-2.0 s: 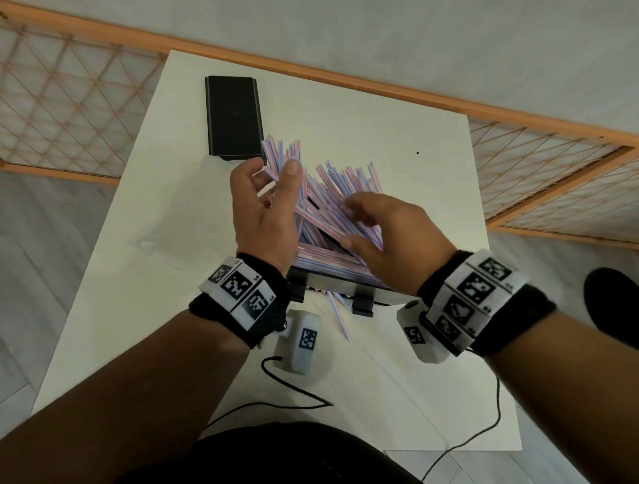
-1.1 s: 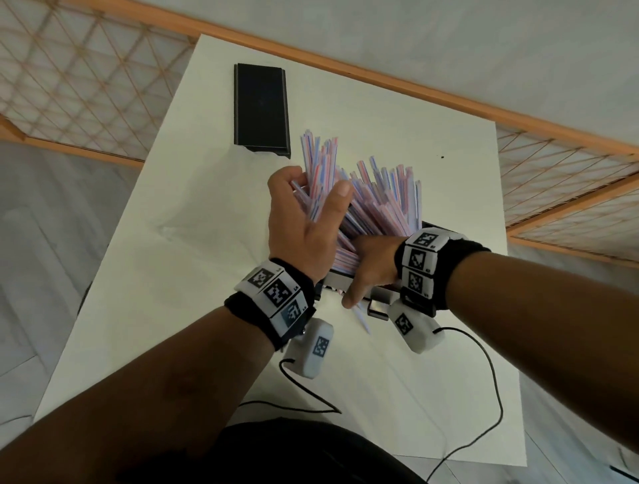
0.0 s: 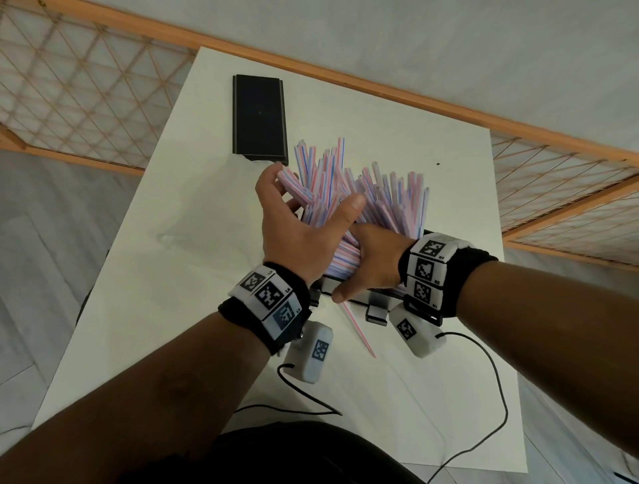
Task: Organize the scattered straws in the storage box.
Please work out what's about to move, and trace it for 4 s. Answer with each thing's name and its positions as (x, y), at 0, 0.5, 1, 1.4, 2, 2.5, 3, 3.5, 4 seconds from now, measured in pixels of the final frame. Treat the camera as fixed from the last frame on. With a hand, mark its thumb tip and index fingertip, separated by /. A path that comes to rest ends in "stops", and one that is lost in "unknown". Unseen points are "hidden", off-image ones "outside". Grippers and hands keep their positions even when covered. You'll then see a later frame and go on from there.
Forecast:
bunch of pink and blue striped straws: (354, 205) (357, 215) (360, 218) (359, 215) (354, 209) (356, 208) (359, 206) (356, 203) (355, 218)
left hand: (357, 198)/(289, 167) (327, 194)/(307, 181) (338, 194)/(298, 177) (342, 196)/(297, 177) (337, 199)/(297, 181) (339, 206)/(304, 191) (347, 198)/(303, 185) (343, 195)/(300, 179) (341, 199)/(293, 173)
right hand: (329, 298)/(328, 242) (358, 293)/(367, 255) (351, 300)/(358, 275) (343, 308)/(356, 285) (336, 305)/(341, 255) (336, 307)/(341, 255) (332, 305)/(333, 264) (317, 282)/(326, 230) (352, 286)/(356, 245)

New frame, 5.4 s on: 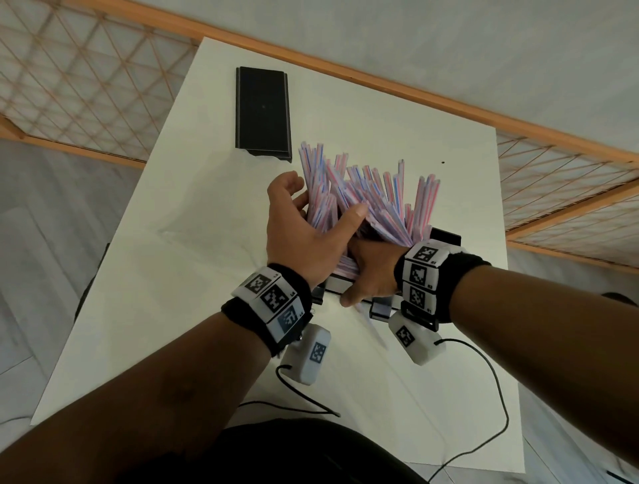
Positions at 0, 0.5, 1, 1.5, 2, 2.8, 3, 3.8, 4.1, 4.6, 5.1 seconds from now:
left hand: (358, 204)/(298, 174) (357, 197)/(307, 177) (348, 194)/(306, 181) (353, 199)/(310, 182) (352, 201)/(311, 185) (354, 201)/(311, 185) (351, 200)/(311, 186) (353, 199)/(311, 186) (352, 201)/(314, 188) stops
right hand: (337, 301)/(334, 239) (324, 293)/(340, 242) (348, 294)/(363, 283) (350, 312)/(355, 289) (358, 313)/(349, 264) (333, 293)/(353, 263) (336, 299)/(356, 276) (373, 283)/(383, 261) (354, 318)/(375, 302) (336, 324)/(341, 274) (333, 319)/(347, 291)

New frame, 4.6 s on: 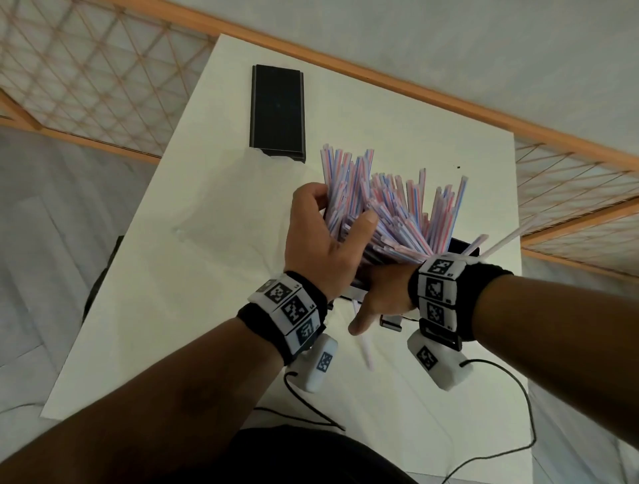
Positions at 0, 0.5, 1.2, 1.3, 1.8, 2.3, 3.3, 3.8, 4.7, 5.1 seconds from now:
bunch of pink and blue striped straws: (386, 213) (388, 208) (388, 211) (389, 209) (387, 212) (385, 212) (391, 233) (391, 239) (391, 240) (394, 234)
single pink striped straw: (364, 347) (364, 347) (364, 347) (364, 347) (364, 347) (364, 347) (364, 347) (364, 347) (333, 392) (383, 288)
left hand: (368, 212)/(334, 195) (366, 209)/(334, 193) (365, 210)/(334, 197) (367, 209)/(334, 195) (367, 211)/(334, 197) (369, 212)/(337, 198) (382, 218)/(328, 182) (368, 210)/(330, 188) (370, 211)/(329, 189) (363, 200)/(322, 179)
right hand: (347, 331)/(353, 279) (344, 326)/(359, 297) (338, 325)/(351, 293) (334, 325)/(347, 296) (335, 320)/(347, 291) (334, 329)/(339, 281) (429, 279)/(448, 262) (347, 332)/(366, 349) (325, 352)/(327, 364) (380, 304)/(384, 317)

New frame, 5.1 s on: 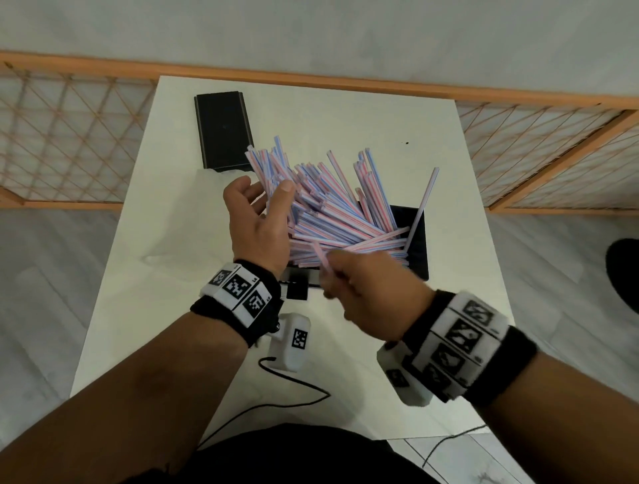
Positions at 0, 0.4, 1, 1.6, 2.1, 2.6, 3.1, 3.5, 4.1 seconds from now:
bunch of pink and blue striped straws: (329, 212) (324, 203) (330, 219) (321, 209) (312, 195) (296, 209) stops
left hand: (287, 186)/(257, 179) (279, 174)/(259, 174) (298, 175)/(278, 169) (313, 188)/(293, 172) (316, 157)/(301, 162) (214, 146)/(241, 154) (271, 163)/(251, 172) (290, 193)/(248, 195) (264, 196)/(255, 204)
right hand: (323, 274)/(331, 286) (318, 251)/(325, 247) (407, 191)/(406, 198) (325, 254)/(379, 194) (303, 230)/(331, 185) (336, 245)/(363, 226) (331, 255)/(355, 250) (322, 278)/(339, 254) (311, 260)/(346, 237)

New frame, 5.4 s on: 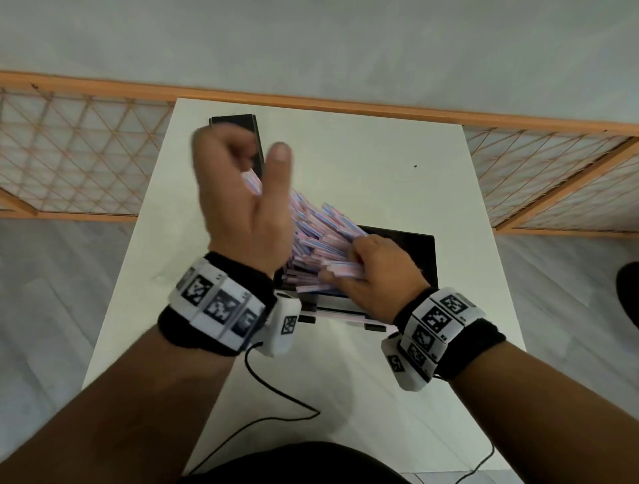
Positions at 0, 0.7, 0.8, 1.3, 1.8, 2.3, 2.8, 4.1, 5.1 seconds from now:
bunch of pink and blue striped straws: (318, 242) (319, 241) (320, 242) (347, 272) (318, 241) (321, 236) (320, 232) (308, 235) (312, 244)
left hand: (272, 150)/(255, 143) (291, 207)/(276, 217) (290, 198)/(279, 204) (366, 154)/(349, 157) (238, 164)/(225, 187) (317, 202)/(302, 193) (313, 200)/(287, 184) (269, 193)/(280, 213) (270, 198)/(268, 209)
right hand: (322, 275)/(353, 270) (336, 280)/(359, 273) (339, 276)/(360, 269) (351, 200)/(348, 211) (341, 295)/(365, 273) (334, 287)/(359, 265) (332, 283)/(357, 275) (302, 280)/(324, 253) (310, 306)/(322, 271)

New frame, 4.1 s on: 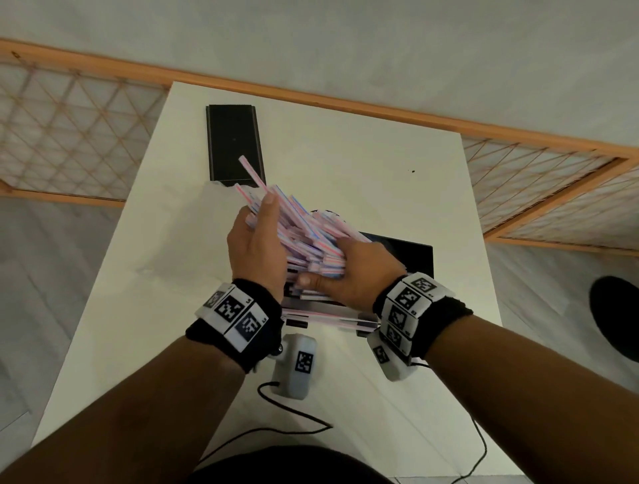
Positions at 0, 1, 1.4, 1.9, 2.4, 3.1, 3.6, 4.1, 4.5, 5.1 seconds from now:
bunch of pink and blue striped straws: (308, 237) (311, 246) (310, 245) (307, 249) (312, 249) (313, 247) (315, 250) (313, 241) (315, 250) (316, 246)
left hand: (271, 192)/(279, 212) (271, 197)/(267, 207) (241, 177)/(241, 182) (241, 189)/(244, 199) (298, 213)/(268, 217) (290, 222)/(279, 252) (265, 190)/(273, 215) (266, 205)/(273, 219) (273, 208)/(272, 214) (279, 201)/(278, 228)
right hand: (299, 283)/(321, 256) (306, 310)/(318, 274) (297, 302)/(316, 272) (329, 301)/(354, 268) (324, 310)/(350, 271) (316, 299)/(347, 278) (322, 303)/(336, 270) (305, 290)/(329, 265) (327, 310)/(345, 280) (305, 307)/(324, 267)

